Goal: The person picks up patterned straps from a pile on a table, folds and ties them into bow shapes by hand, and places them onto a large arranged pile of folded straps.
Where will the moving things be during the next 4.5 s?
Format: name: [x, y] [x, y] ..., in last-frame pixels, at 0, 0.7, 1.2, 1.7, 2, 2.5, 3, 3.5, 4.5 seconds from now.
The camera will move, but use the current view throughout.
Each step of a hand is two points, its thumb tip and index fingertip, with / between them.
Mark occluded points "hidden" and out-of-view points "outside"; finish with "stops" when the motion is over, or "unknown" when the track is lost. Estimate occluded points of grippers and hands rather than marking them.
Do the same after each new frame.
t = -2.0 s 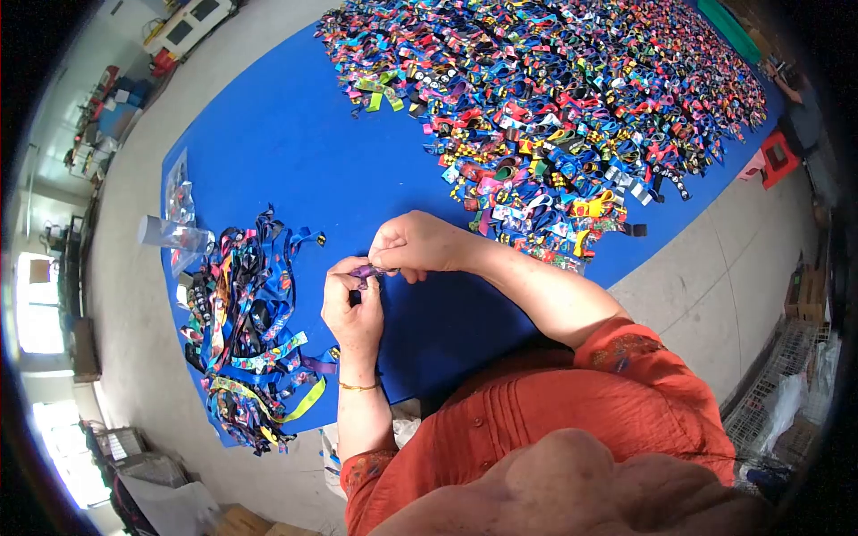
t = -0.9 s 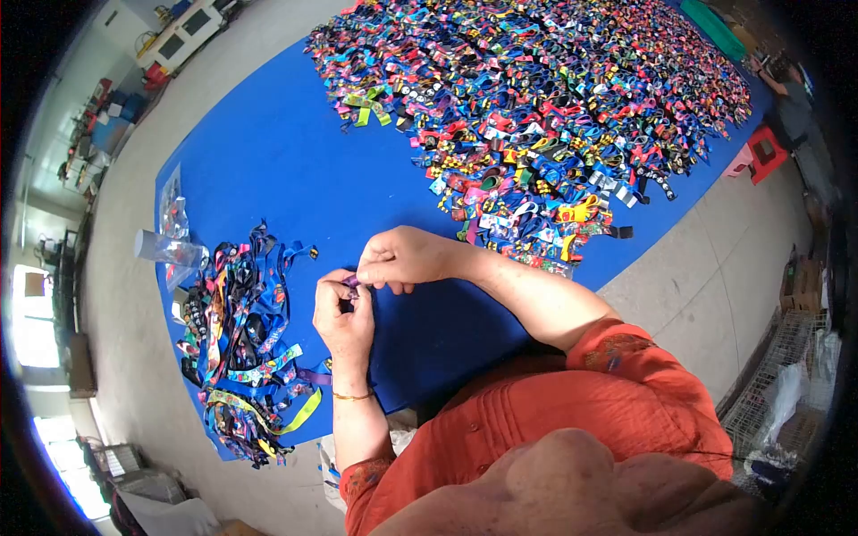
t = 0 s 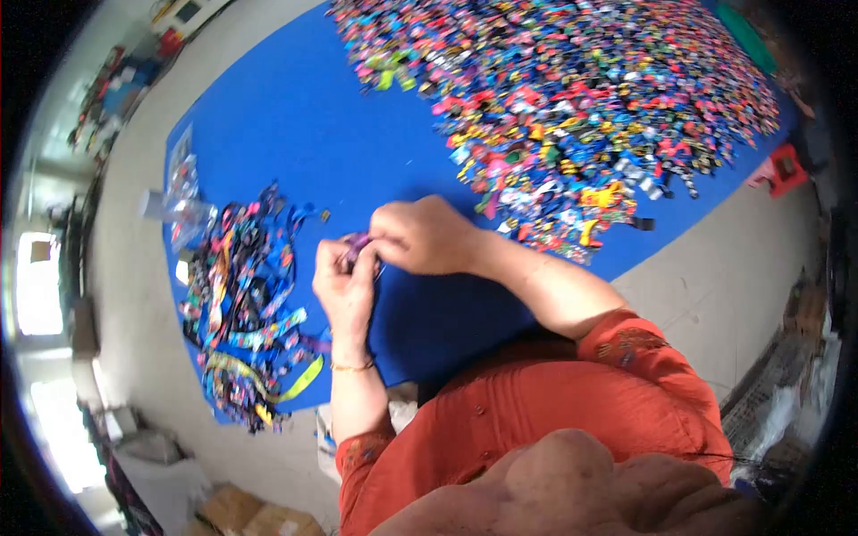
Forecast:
purple patterned strap: [358, 245] [356, 250] [351, 256] [359, 259] [363, 260] [372, 250] [371, 234] [363, 228] [361, 239]
left hand: [371, 247]/[354, 257] [361, 250]/[352, 258] [357, 251]/[346, 259] [360, 257]/[352, 261] [364, 259]/[356, 261] [377, 250]/[368, 254] [376, 245]/[360, 249] [348, 241]/[354, 224] [360, 241]/[362, 233]
right hand: [380, 242]/[387, 234] [367, 237]/[378, 245] [368, 248]/[374, 250] [365, 245]/[377, 249] [369, 247]/[373, 248] [370, 233]/[377, 239] [375, 206]/[381, 208] [374, 212]/[379, 210] [371, 226]/[371, 231]

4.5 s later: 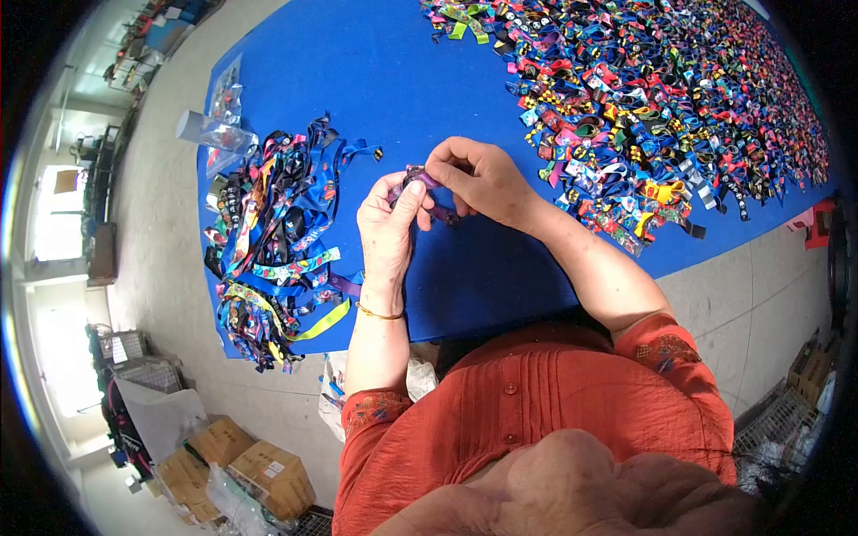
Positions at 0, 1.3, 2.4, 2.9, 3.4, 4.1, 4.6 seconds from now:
purple patterned strap: [418, 181] [426, 189] [430, 192] [434, 189] [431, 181] [419, 171] [418, 178]
left hand: [418, 182]/[420, 176] [424, 185]/[431, 185] [433, 190]/[436, 196] [430, 191]/[432, 196] [409, 179]/[416, 185] [407, 178]/[418, 170] [408, 180]/[418, 178]

